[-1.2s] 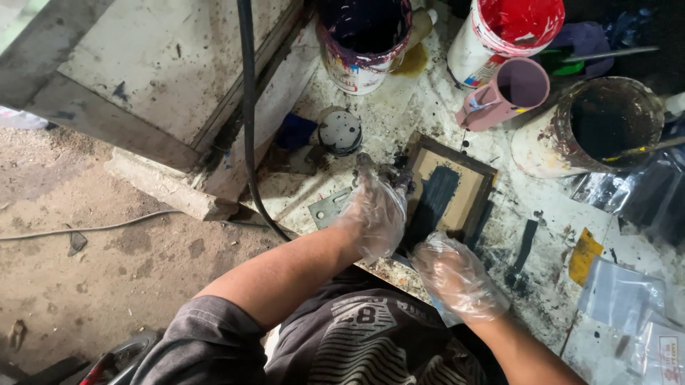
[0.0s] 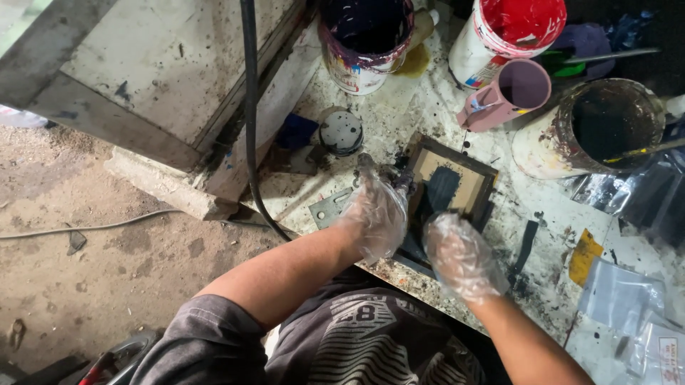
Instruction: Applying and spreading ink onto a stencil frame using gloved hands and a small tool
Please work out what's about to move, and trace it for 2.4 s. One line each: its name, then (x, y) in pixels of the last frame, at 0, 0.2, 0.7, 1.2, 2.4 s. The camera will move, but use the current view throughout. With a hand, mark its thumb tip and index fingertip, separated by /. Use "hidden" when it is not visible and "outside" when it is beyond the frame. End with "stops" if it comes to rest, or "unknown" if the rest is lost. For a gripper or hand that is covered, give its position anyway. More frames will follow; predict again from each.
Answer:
small ink squeegee: (430, 224) (420, 246) (417, 251) stops
left hand: (391, 237)/(374, 229) (399, 234)/(376, 228) (396, 238)/(396, 212) (392, 232)/(374, 235) (398, 229)/(376, 232)
right hand: (463, 244)/(455, 237) (462, 276)/(439, 249) (459, 263)/(438, 253) (461, 276)/(443, 253) (509, 286)/(438, 238)

